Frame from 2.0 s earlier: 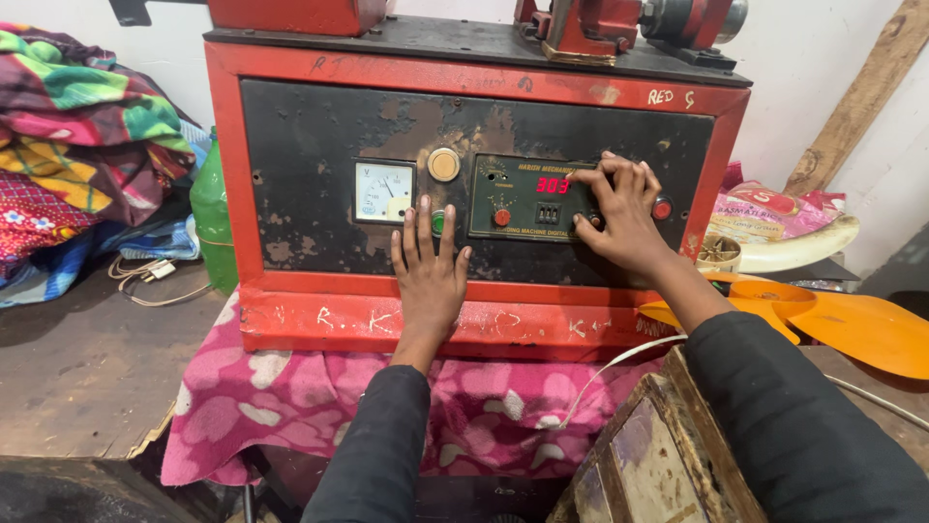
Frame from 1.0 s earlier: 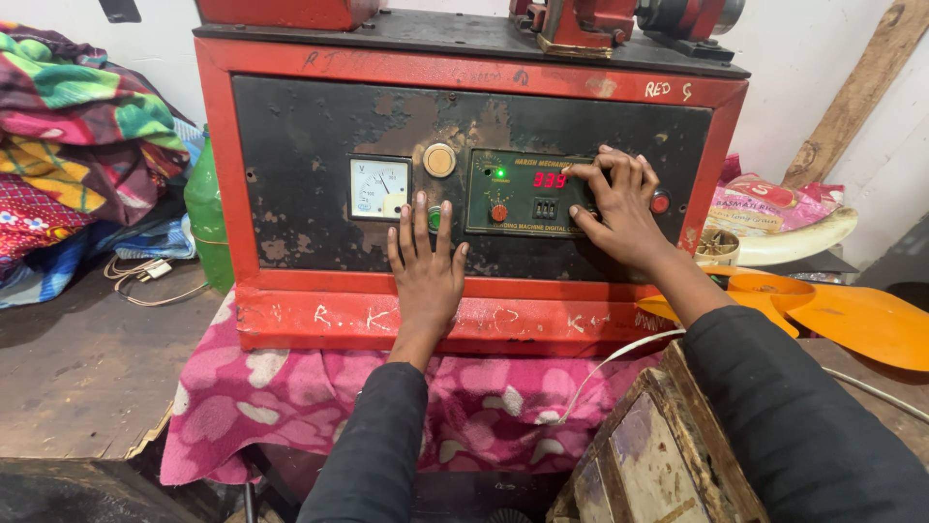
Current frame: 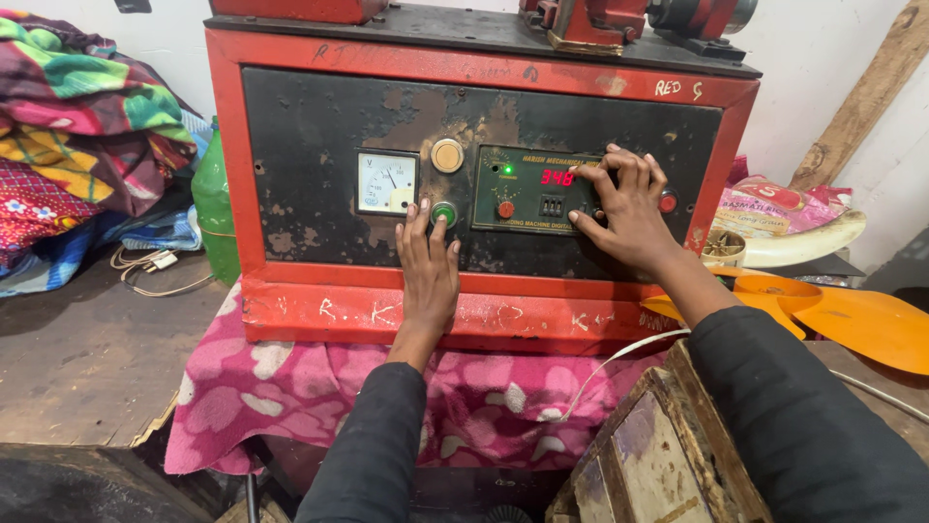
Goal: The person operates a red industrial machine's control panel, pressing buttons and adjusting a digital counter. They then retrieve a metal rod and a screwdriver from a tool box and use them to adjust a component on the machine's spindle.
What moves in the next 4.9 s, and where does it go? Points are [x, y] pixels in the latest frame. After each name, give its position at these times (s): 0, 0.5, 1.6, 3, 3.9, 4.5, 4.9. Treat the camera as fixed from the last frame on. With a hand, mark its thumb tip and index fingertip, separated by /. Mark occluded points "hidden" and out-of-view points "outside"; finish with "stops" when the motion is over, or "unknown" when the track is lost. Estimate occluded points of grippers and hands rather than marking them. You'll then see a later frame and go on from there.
right hand: [572, 217]/[580, 172] [572, 216]/[581, 169] [570, 217]/[579, 169] [521, 239]/[542, 141] [560, 116]/[557, 186] [577, 108]/[559, 160] [544, 175]/[568, 148]

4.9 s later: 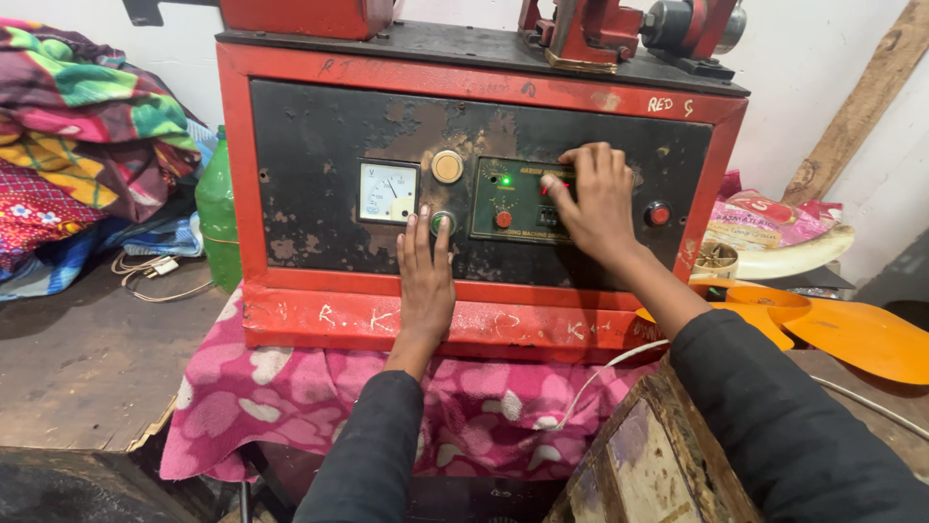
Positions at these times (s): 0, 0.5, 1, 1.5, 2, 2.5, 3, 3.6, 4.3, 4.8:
right hand: [541, 186]/[565, 160] [524, 252]/[554, 157] stops

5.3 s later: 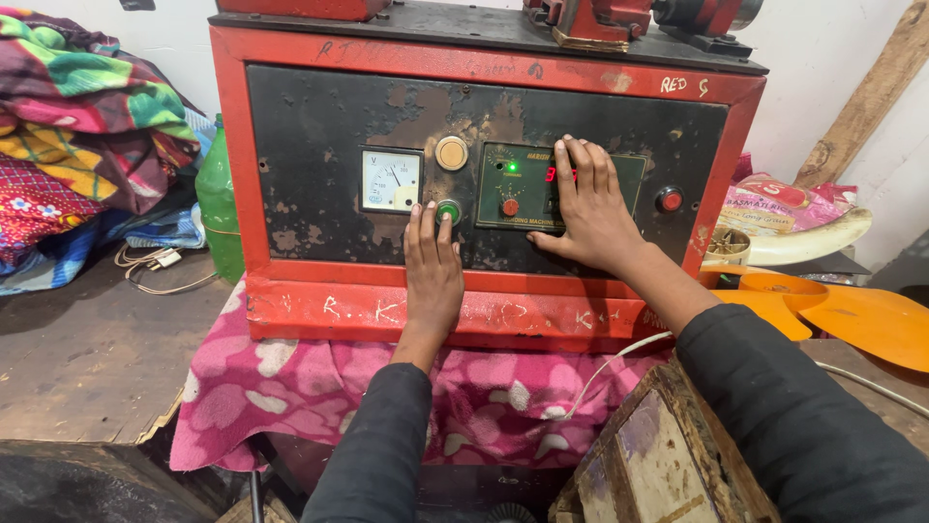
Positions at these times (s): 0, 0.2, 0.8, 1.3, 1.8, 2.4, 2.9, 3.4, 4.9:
left hand: [455, 245]/[443, 212] [454, 246]/[445, 209] [469, 222]/[442, 180] [464, 202]/[452, 150] [447, 172]/[453, 153] [465, 232]/[454, 188] unknown
right hand: [531, 236]/[562, 142] [531, 236]/[561, 142] [530, 238]/[558, 142] [533, 237]/[560, 140] [533, 234]/[560, 139] [531, 239]/[558, 143] [534, 237]/[561, 146] [624, 184]/[651, 151] [612, 187]/[637, 156]

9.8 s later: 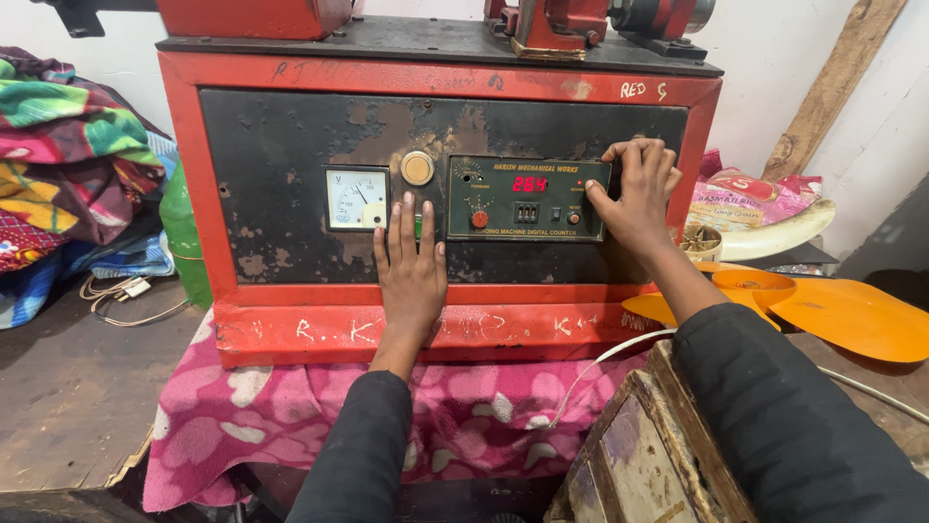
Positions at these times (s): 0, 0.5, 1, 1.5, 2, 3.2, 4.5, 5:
left hand: [439, 246]/[427, 204] [440, 246]/[427, 203] [440, 245]/[427, 202] [442, 245]/[428, 203] [442, 245]/[428, 203] [423, 242]/[405, 222] stops
right hand: [589, 187]/[611, 156] [590, 186]/[612, 156] [591, 185]/[613, 155] [592, 185]/[614, 156] [593, 185]/[614, 154] [459, 269]/[443, 223] [468, 257]/[421, 225] [489, 225]/[467, 193]

